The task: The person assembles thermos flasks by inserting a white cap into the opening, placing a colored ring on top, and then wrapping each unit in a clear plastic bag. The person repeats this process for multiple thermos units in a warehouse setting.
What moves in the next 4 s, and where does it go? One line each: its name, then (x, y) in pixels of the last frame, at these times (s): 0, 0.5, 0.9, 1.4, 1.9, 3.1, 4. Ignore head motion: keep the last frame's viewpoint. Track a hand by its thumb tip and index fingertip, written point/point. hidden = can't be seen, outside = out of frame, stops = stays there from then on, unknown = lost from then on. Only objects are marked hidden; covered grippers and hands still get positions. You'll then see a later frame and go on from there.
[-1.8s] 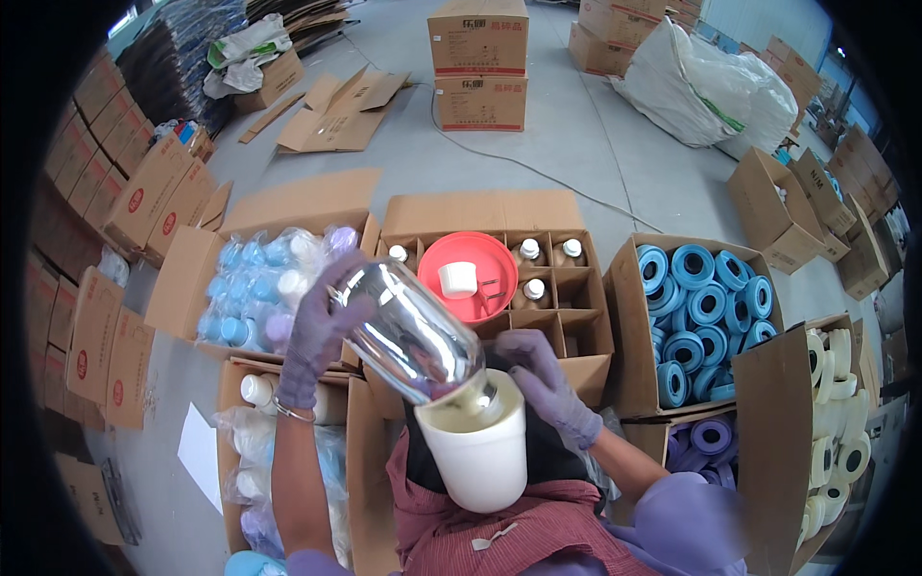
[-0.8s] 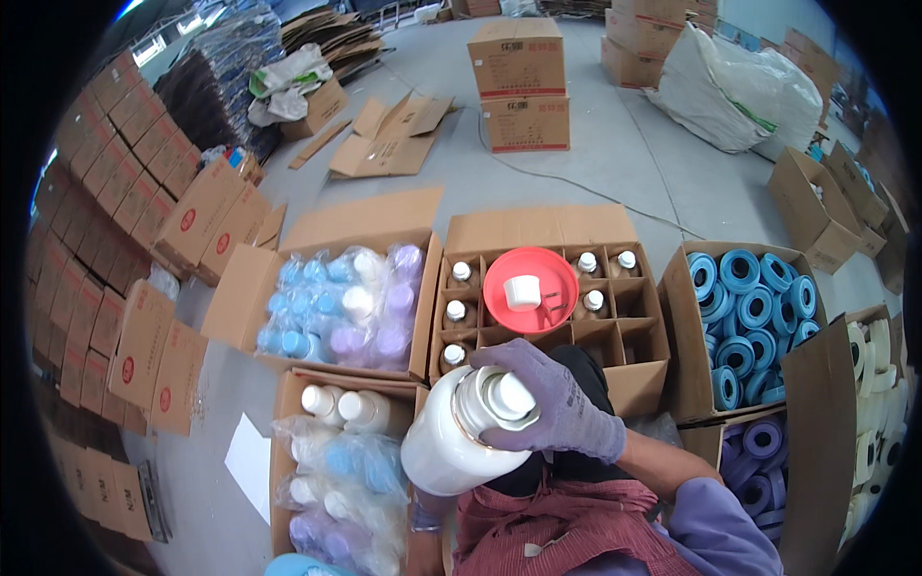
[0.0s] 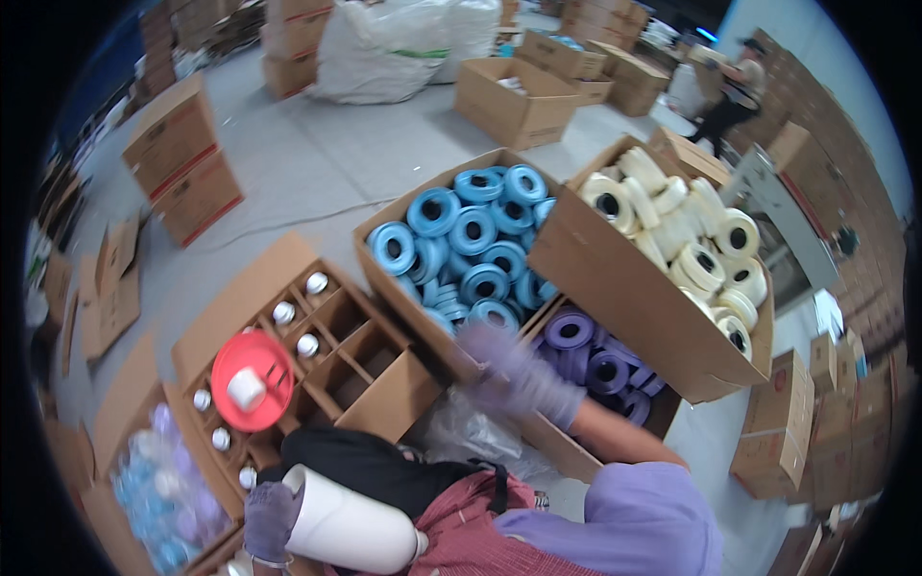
white thermos shell: (350, 524) (343, 492) (353, 510) (353, 510) (358, 520) (423, 504) (370, 471)
cream base ring: hidden hidden (383, 306) (237, 424) (293, 484) (448, 458) (419, 426)
left hand: (299, 494)/(283, 499) (282, 486)/(282, 487) (254, 414)/(271, 372) (281, 466)/(223, 431) (316, 534)/(294, 484) (366, 523)/(364, 502) (367, 512)/(364, 492)
right hand: (474, 383)/(456, 353) (643, 225)/(659, 200) (436, 283)/(426, 250) (234, 408)/(227, 426) (287, 444)/(286, 453) (436, 423)/(402, 408) (387, 377)/(373, 404)

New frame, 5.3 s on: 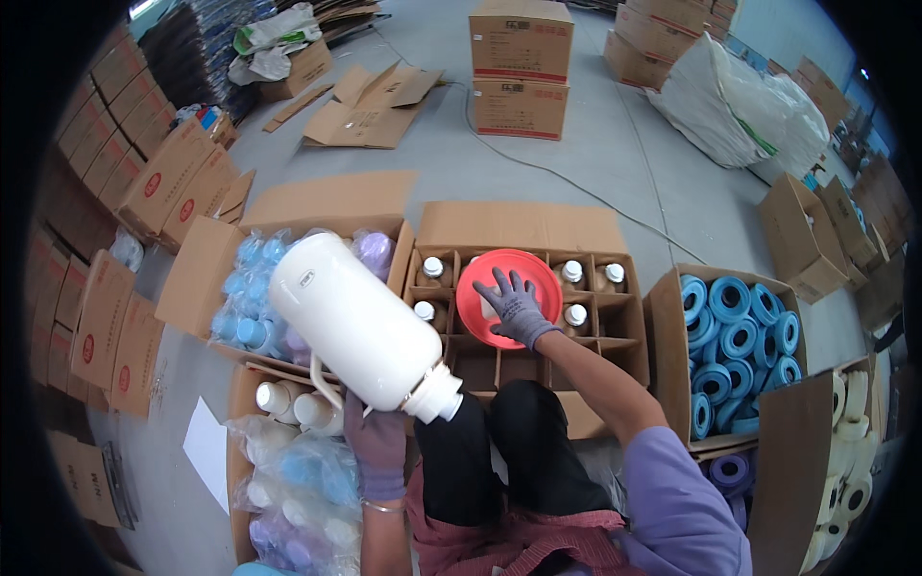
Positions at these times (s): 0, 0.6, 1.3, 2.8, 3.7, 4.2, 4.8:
white thermos shell: (357, 323) (411, 310) (402, 418) (521, 483) (538, 415) (538, 415) (516, 483)
cream base ring: (300, 268) (351, 292) (413, 372) hidden hidden hidden hidden
white cup cap: (493, 304) (482, 337) hidden (494, 397) (490, 391) (490, 391) (494, 424)
clear plastic bag: hidden hidden hidden hidden (228, 241) (297, 279) (481, 433)
left hand: (387, 394)/(376, 373) (406, 355)/(424, 333) (335, 417)/(355, 405) (499, 478)/(522, 451) (219, 278)/(231, 256) (249, 255)/(236, 216) (470, 547)/(486, 535)
right hand: (494, 324)/(477, 283) (474, 393)/(471, 351) (508, 316)/(524, 303) (531, 321)/(537, 312) (519, 342)/(513, 319) (381, 298)/(372, 285) (561, 473)/(557, 454)

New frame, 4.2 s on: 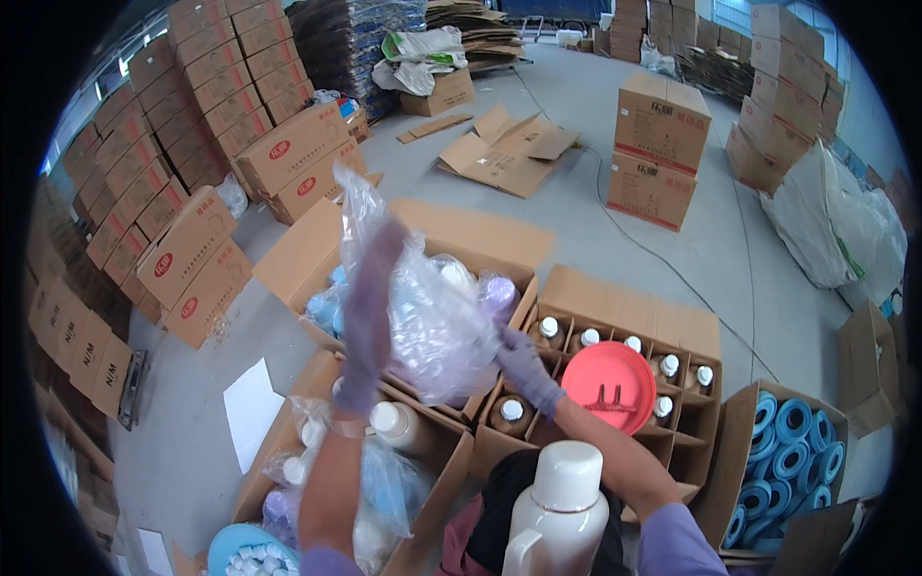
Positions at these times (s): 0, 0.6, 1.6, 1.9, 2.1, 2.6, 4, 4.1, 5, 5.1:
white thermos shell: (556, 536) (556, 552) (345, 328) (367, 341) (369, 346) (362, 340) stops
white cup cap: (568, 474) (572, 486) (271, 333) (359, 311) (363, 326) hidden hidden hidden hidden hidden
clear plastic bag: (425, 310) (547, 493) (338, 333) (364, 330) (368, 336) stops
blue thermos shell: hidden hidden hidden hidden hidden hidden (608, 503) (583, 507) (605, 527) (605, 527)
silver glass liner: (660, 410) (660, 410) (660, 410) (660, 410) (660, 410) (660, 410) (660, 410) (660, 410) (664, 398) (636, 389)
left hand: (395, 274)/(388, 232) outside (323, 373)/(332, 368) (368, 362)/(351, 357) (374, 371)/(362, 365) (395, 325)/(382, 303) (565, 398)/(543, 356) (572, 402)/(559, 367) (609, 352)/(643, 362) (589, 326)/(620, 337)
right hand: (489, 348)/(482, 333) (602, 544)/(606, 526) (434, 348)/(433, 330) (440, 334)/(427, 306) (430, 341)/(420, 320) (530, 399)/(521, 370) (630, 477)/(626, 488) (609, 475)/(608, 483) (688, 443)/(714, 418) (648, 476)/(676, 438)

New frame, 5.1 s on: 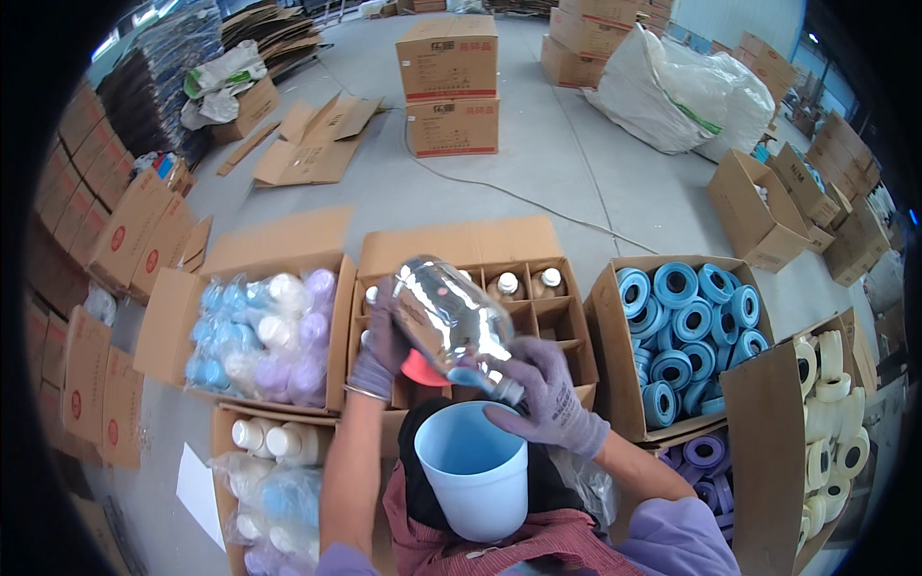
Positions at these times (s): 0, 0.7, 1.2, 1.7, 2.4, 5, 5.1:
blue thermos shell: (474, 472) (409, 515) (416, 511) (412, 474) (492, 472) (518, 522) (518, 518)
silver glass liner: (449, 323) hidden hidden hidden (452, 455) hidden hidden
left hand: (382, 280)/(428, 276) (385, 506)/(377, 485) (401, 491)/(396, 475) (386, 473)/(384, 460) (459, 426)/(456, 409) (485, 529)/(491, 504) (502, 546)/(515, 531)
right hand: (498, 405)/(499, 360) (479, 562)/(438, 471) (442, 554)/(399, 478) (463, 518)/(473, 449) (637, 395)/(658, 377) (566, 436)/(532, 457) (578, 435)/(544, 458)

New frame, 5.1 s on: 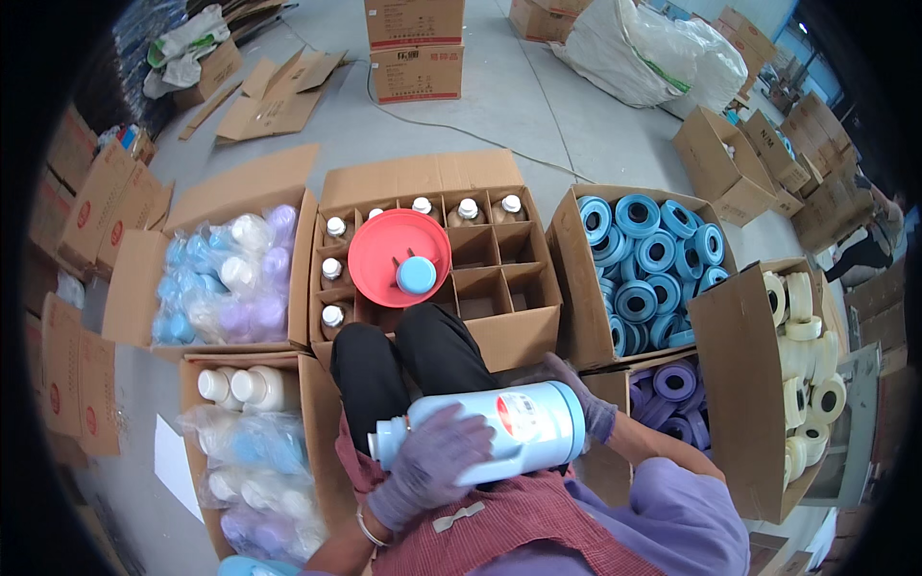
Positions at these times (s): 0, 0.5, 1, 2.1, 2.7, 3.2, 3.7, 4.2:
red pronged wrench: (402, 261) (402, 261) (402, 261) (402, 261) (402, 261) (394, 263) (412, 357) (426, 341)
blue thermos shell: (490, 433) (467, 423) (449, 392) (279, 267) (242, 313) (317, 393) (332, 395) (327, 369)
blue cup cap: (416, 275) (416, 275) (416, 275) (402, 265) (347, 382) hidden hidden hidden
blue base ring: (571, 420) (537, 383) (539, 377) (231, 218) (168, 245) (339, 358) (379, 360) (391, 346)
left hand: (475, 468)/(488, 448) (423, 398)/(428, 391) (429, 417)/(442, 392) (297, 330)/(295, 307) (299, 372)/(277, 353) (259, 388)/(269, 384) (276, 373)/(286, 368) (267, 369)/(268, 369)
right hand: (546, 354)/(513, 379) (544, 349)/(516, 328) (516, 319)/(480, 343) (416, 292)/(408, 253) (335, 343)/(330, 363) (385, 264)/(383, 268) (420, 367)/(391, 357) (403, 316)/(408, 338)

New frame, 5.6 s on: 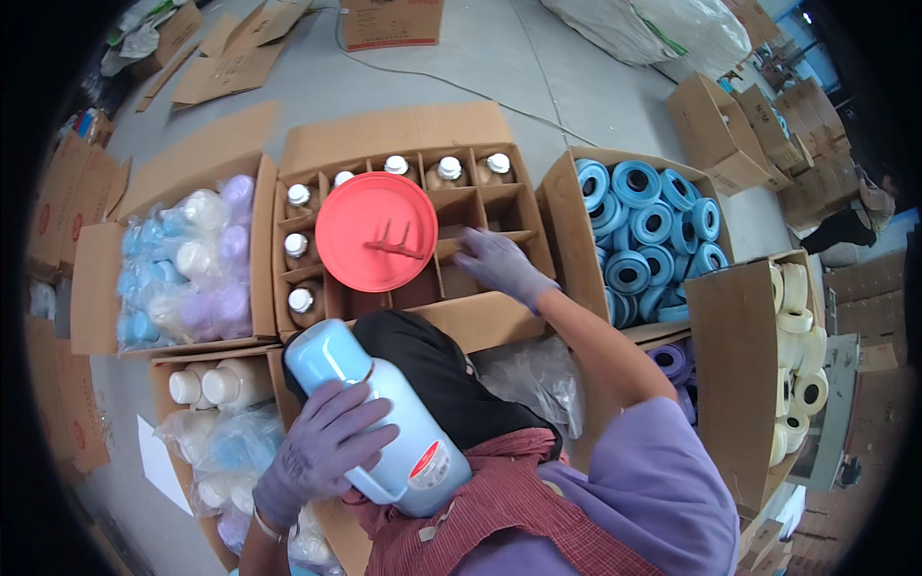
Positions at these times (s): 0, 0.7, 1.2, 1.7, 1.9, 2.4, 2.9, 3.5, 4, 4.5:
blue thermos shell: (396, 439) (405, 438) (405, 438) (405, 438) (402, 428) (239, 423) (257, 392) stops
blue cup cap: (326, 357) (352, 363) (352, 363) (352, 363) (334, 360) (200, 482) (237, 399) hidden hidden hidden
clear plastic bag: hidden (491, 240) (348, 258) (406, 386) (392, 398) (229, 433) (257, 389) stops
white thermos shell: (244, 383) (244, 383) (244, 383) (244, 383) (244, 383) (244, 383) (235, 381) (255, 365) (396, 419) (381, 388)
white cup cap: (217, 386) (217, 386) (217, 386) (217, 386) (217, 386) (217, 386) (217, 389) (243, 496) (356, 254) (368, 222)
left hand: (373, 457)/(386, 433) (409, 308)/(412, 229) (307, 302)/(290, 276) (359, 483)/(370, 478) (375, 430)/(354, 413) (257, 462)/(265, 448) (218, 371)/(204, 371) (282, 503)/(227, 474) (368, 272)/(334, 222) (355, 284)/(357, 262)
right hand: (457, 266)/(462, 252) (507, 152)/(473, 180) (417, 245)/(411, 228) (512, 459)/(496, 454) (525, 457)/(506, 451) (279, 377)/(274, 369) (325, 378)/(308, 370) (295, 290)/(296, 265) (422, 422)/(418, 396) (495, 191)/(502, 169)

